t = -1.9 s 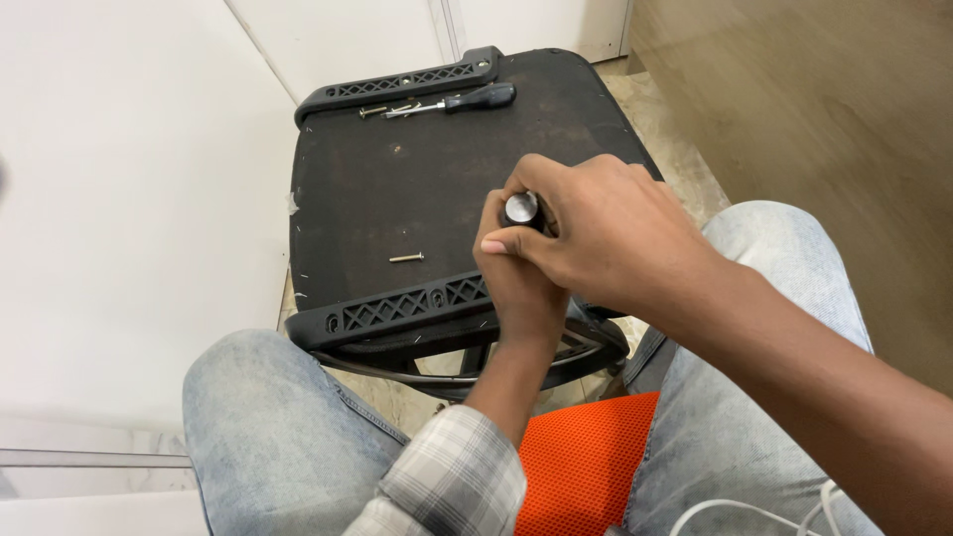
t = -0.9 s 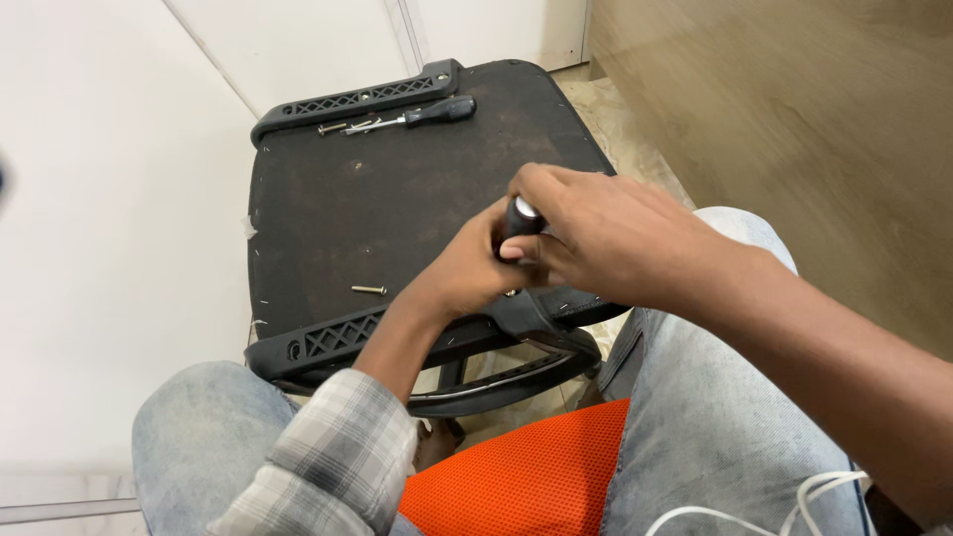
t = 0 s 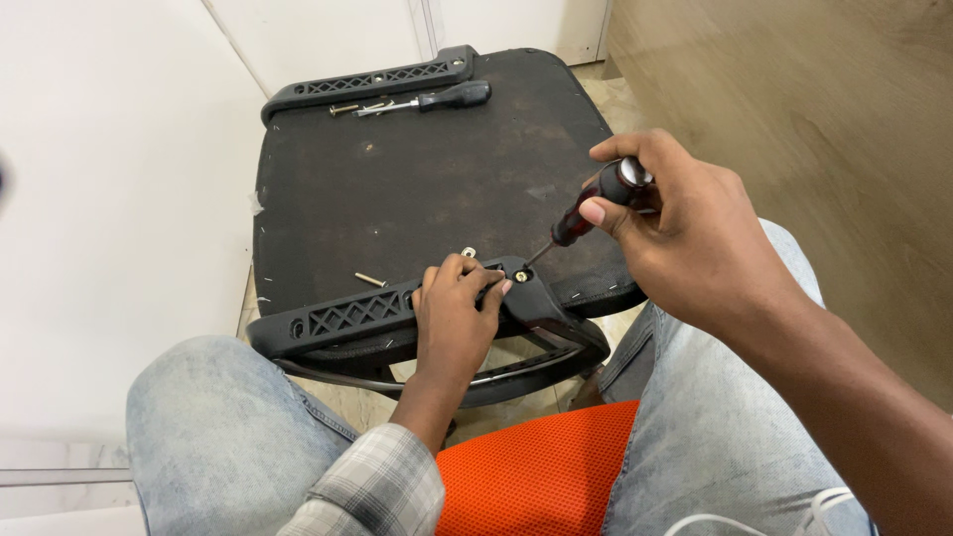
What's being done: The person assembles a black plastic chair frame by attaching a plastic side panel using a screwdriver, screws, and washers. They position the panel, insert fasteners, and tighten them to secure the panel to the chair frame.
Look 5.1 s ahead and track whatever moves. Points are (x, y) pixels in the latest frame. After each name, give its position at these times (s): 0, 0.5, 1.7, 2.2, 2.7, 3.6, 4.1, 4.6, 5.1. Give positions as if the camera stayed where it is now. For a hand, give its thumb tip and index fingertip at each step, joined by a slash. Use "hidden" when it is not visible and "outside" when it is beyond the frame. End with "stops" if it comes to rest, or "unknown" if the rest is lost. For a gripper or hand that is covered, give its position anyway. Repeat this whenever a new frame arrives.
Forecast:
red and black screwdriver with silver cap: (596, 204) (591, 202) (539, 239) (531, 240) (525, 241) (534, 222) (538, 224) (527, 225) (516, 215)
left hand: (508, 287)/(502, 278) (537, 292)/(527, 273) (540, 292)/(524, 289) (540, 292)/(526, 290) (538, 292)/(526, 293) (555, 240)/(542, 209) (552, 246)/(533, 205) (547, 243)/(536, 213) (535, 235)/(515, 202)
right hand: (590, 209)/(601, 163) (584, 210)/(597, 157) (538, 229)/(510, 175) (526, 222)/(498, 181) (525, 222)/(465, 165) (514, 232)/(489, 155) (542, 232)/(509, 184) (521, 255)/(499, 207) (524, 230)/(497, 183)

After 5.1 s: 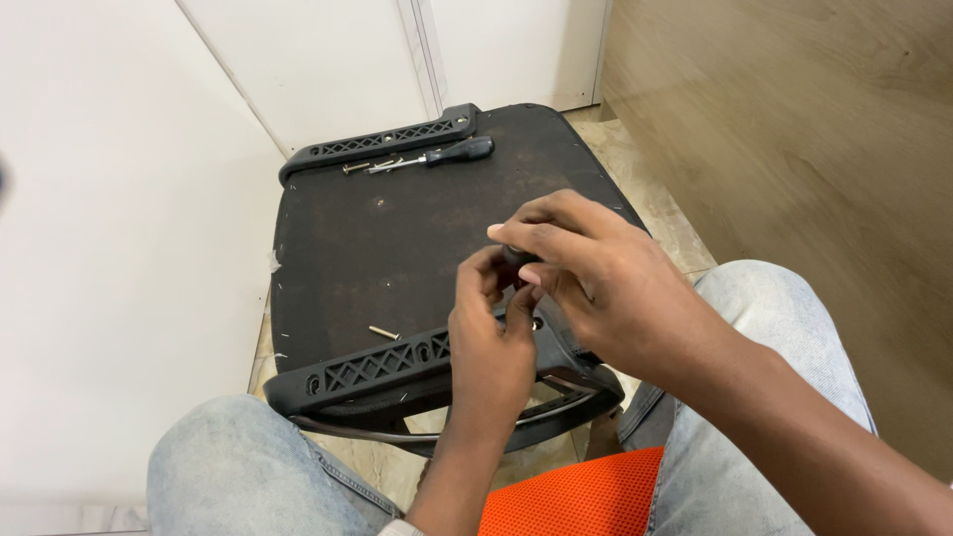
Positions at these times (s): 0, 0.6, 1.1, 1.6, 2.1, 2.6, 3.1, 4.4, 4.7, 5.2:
red and black screwdriver with silver cap: (515, 264) (513, 255) (517, 262) (541, 267) (535, 259) (540, 264) (531, 270) (544, 271) stops
left hand: (535, 281)/(514, 249) (534, 273)/(520, 239) (541, 274)/(525, 244) (554, 284)/(542, 249) (543, 279)/(528, 239) (562, 287)/(529, 254) (547, 286)/(524, 253) (557, 293)/(541, 256) (551, 297)/(536, 263) (553, 286)/(528, 248)
right hand: (523, 280)/(496, 236) (527, 265)/(496, 232) (542, 266)/(504, 238) (541, 288)/(524, 254) (548, 273)/(506, 239) (547, 281)/(519, 232) (532, 284)/(498, 238) (538, 303)/(531, 247) (536, 304)/(527, 256) (545, 280)/(508, 246)

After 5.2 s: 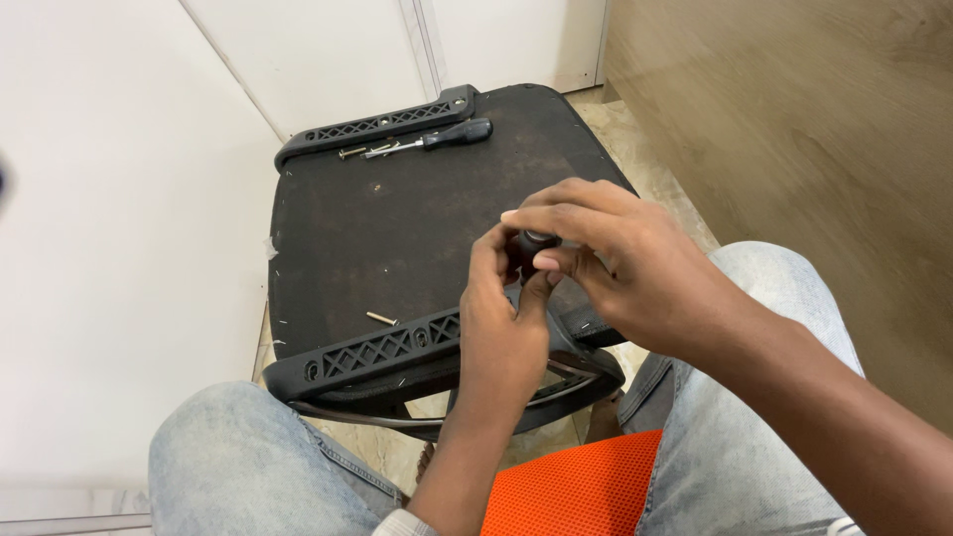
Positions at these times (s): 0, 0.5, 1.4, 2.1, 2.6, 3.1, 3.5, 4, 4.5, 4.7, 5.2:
left hand: (550, 265)/(525, 227) (555, 254)/(536, 225) (551, 256)/(528, 233) (559, 269)/(543, 232) (554, 264)/(538, 237) (551, 266)/(535, 234) (560, 294)/(533, 263) (540, 313)/(529, 313) (541, 314)/(530, 312) stops
right hand: (540, 257)/(502, 224) (556, 249)/(513, 205) (558, 239)/(516, 208) (533, 266)/(517, 224) (540, 258)/(509, 226) (550, 256)/(495, 219) (553, 255)/(493, 217) (552, 268)/(528, 217) (537, 267)/(519, 220) (538, 256)/(497, 196) (538, 260)/(513, 203)

